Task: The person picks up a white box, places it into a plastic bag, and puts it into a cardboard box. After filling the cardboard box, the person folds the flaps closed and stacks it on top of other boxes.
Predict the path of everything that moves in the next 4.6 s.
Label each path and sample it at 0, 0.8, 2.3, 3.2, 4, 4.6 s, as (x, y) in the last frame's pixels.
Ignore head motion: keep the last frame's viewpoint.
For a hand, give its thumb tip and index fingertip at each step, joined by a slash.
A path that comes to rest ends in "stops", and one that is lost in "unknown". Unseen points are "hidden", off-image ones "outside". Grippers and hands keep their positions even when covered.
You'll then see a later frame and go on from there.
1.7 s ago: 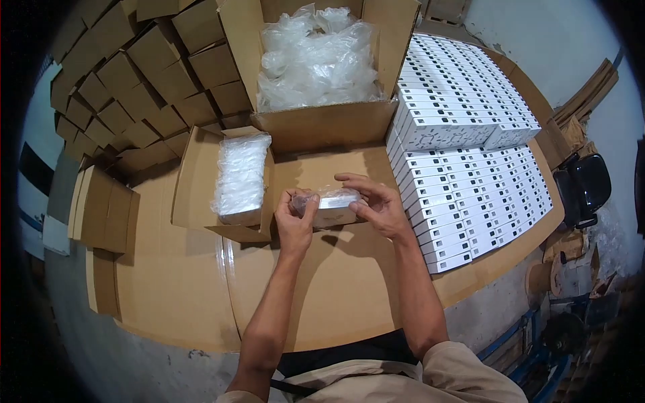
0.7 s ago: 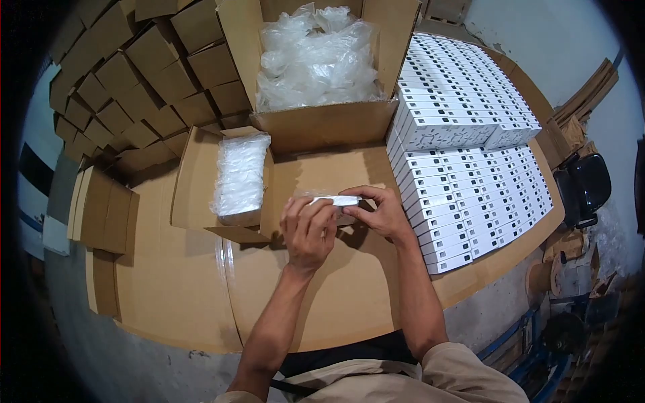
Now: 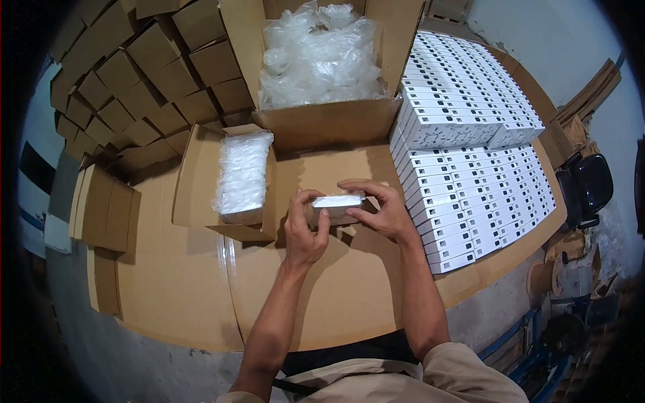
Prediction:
white box wrapped in clear plastic: (336, 207) (339, 190) (241, 227) stops
left hand: (323, 211)/(315, 194) (321, 261)/(299, 229) (323, 293)/(307, 270) (326, 289)/(309, 266) (325, 217)/(317, 195) (341, 209)/(326, 190)
right hand: (349, 212)/(344, 188) (354, 196)/(357, 178) (271, 241)/(246, 226) (273, 248)/(246, 228) (503, 161)/(515, 131) (516, 156)/(520, 135)

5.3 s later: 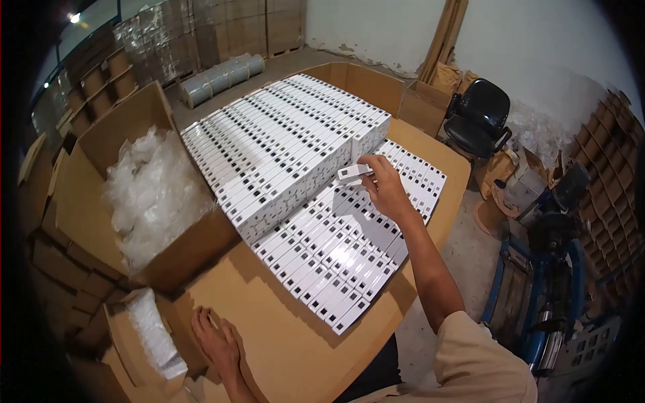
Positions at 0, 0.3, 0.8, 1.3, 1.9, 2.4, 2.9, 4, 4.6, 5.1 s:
white box with red logo: (355, 174) (314, 212) (219, 283) (206, 305) (200, 294) (206, 299) (209, 302) stops
clear plastic bag: hidden hidden hidden hidden hidden hidden hidden hidden (150, 141) (132, 134)
left hand: (220, 323)/(207, 312) (219, 322)/(206, 309) (208, 317)/(198, 307) (190, 313)/(195, 307) (199, 312)/(186, 301) (202, 317)/(192, 306) (204, 319)/(193, 307) (139, 227)/(134, 220) (152, 152)/(149, 148) (123, 140)/(130, 123)
right hand: (362, 179)/(359, 163) (323, 216)/(322, 199) (232, 287)/(226, 268) (221, 309)/(208, 297) (221, 300)/(219, 294) (226, 300)/(226, 288) (228, 302)/(225, 287) (238, 289)/(228, 273) stops

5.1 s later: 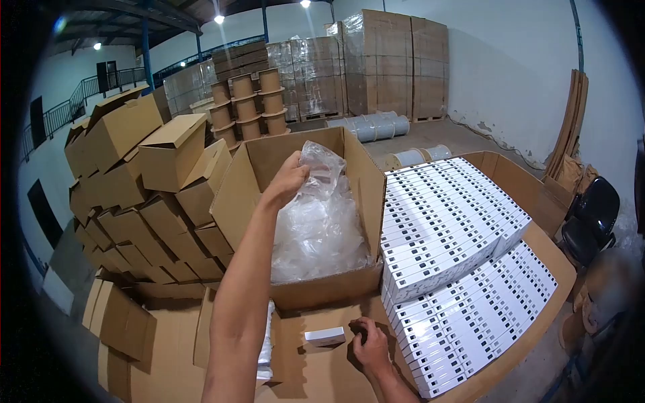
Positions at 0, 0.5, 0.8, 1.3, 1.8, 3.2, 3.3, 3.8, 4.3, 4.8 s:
clear plastic bag: (321, 169) (301, 231) (322, 338) (327, 364) (331, 363) (328, 371) stops
left hand: (310, 170)/(321, 158) (301, 256)/(298, 207) (316, 352)/(307, 320) (323, 368)/(319, 354) (328, 372)/(320, 357) (302, 360)/(310, 362) (304, 359)/(312, 362) (325, 365)/(322, 360) (326, 368)/(325, 358) (334, 376)/(327, 353)
right hand: (359, 333)/(359, 321) (359, 335)/(360, 321) (367, 336)/(366, 330) (345, 356)/(346, 356) (354, 350)/(352, 349) (342, 351)/(339, 356) (341, 353)/(342, 360) (332, 366)/(331, 358) (332, 371)/(332, 366) (333, 374)/(335, 369)

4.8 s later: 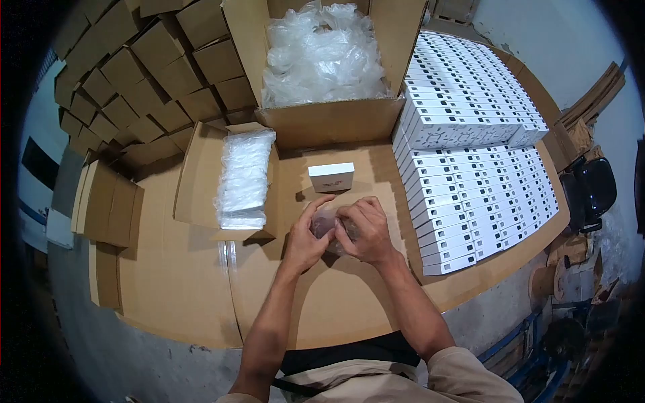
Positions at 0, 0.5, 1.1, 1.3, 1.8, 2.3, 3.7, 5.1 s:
white box with red logo: (332, 177) (332, 177) (332, 177) (331, 177) (337, 168) (347, 161) (336, 194) (329, 219)
left hand: (336, 232)/(332, 200) (337, 232)/(333, 212) (340, 227)/(335, 219) (338, 226)/(333, 217) (338, 228)/(330, 216) (337, 227)/(329, 215) (323, 210)/(323, 203) (296, 198)/(305, 182)
right hand: (338, 224)/(341, 217) (336, 224)/(336, 214) (373, 172)/(368, 158) (358, 180)/(354, 160) (356, 175)/(363, 161) (371, 174)/(377, 167) (356, 188)/(362, 176) (347, 198)/(343, 195)

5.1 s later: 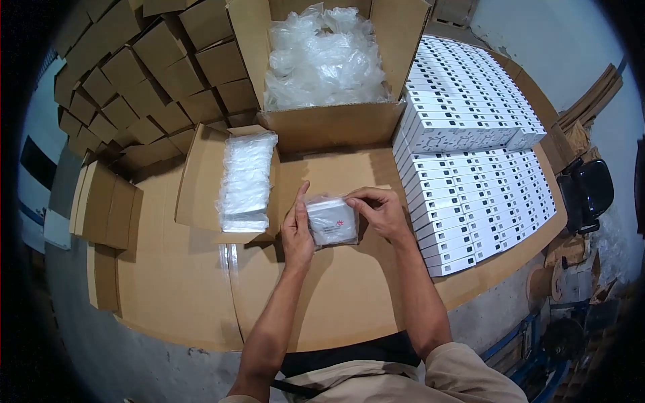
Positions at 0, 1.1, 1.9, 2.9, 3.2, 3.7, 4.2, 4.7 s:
white box with red logo: (332, 222) (335, 212) (336, 215) (337, 215) (337, 215) (343, 211) (339, 214) (338, 216)
clear plastic bag: (332, 220) (333, 209) (333, 213) (333, 213) (332, 214) (340, 210) (337, 214) (335, 216)
left hand: (298, 201)/(307, 186) (310, 203)/(310, 186) (319, 207)/(316, 210) (318, 205)/(308, 201) (318, 207)/(306, 200) (335, 223)/(336, 214) (325, 219)/(321, 206) (328, 231)/(300, 201)
right hand: (349, 201)/(345, 198) (346, 211)/(344, 192) (349, 209)/(356, 211) (347, 221)/(341, 203) (346, 220)/(344, 204) (348, 215)/(347, 200) stops

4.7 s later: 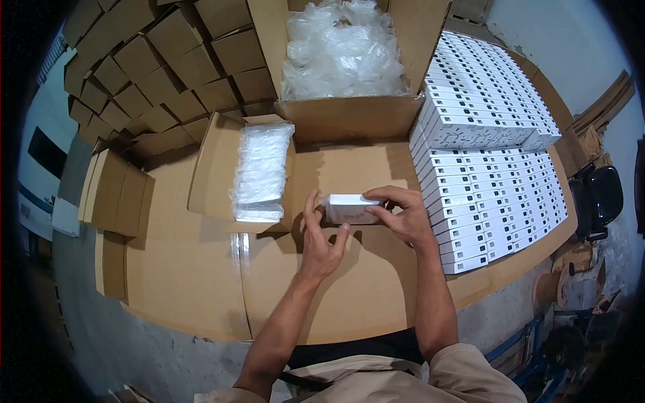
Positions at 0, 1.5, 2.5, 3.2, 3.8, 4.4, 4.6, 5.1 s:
white box wrapped in clear plastic: (258, 216) (258, 216) (258, 216) (255, 218) (256, 242) (275, 244) (275, 251) hidden
white box with red logo: (355, 209) (242, 201) (242, 205) (247, 218) (263, 249) (286, 252) (287, 262) hidden
clear plastic bag: (352, 209) (239, 200) (242, 204) (246, 216) (263, 248) (286, 251) (287, 261) hidden
small cardboard box with flaps: (251, 174) (251, 174) (251, 174) (252, 174) (298, 208) (327, 226) (328, 232) (331, 234)
left hand: (343, 223)/(316, 192) (331, 288)/(317, 256) (315, 277)/(261, 247) (281, 200)/(224, 206) (285, 257)/(235, 210) (291, 267)/(263, 216) (300, 278)/(268, 226) (301, 278)/(281, 240)
right hand: (369, 211)/(367, 195) (280, 213)/(249, 199) (291, 239)/(285, 176) (350, 324)/(339, 281) (370, 288)/(393, 238) (360, 271)/(395, 217) (359, 268)/(397, 225) (361, 265)/(383, 253)

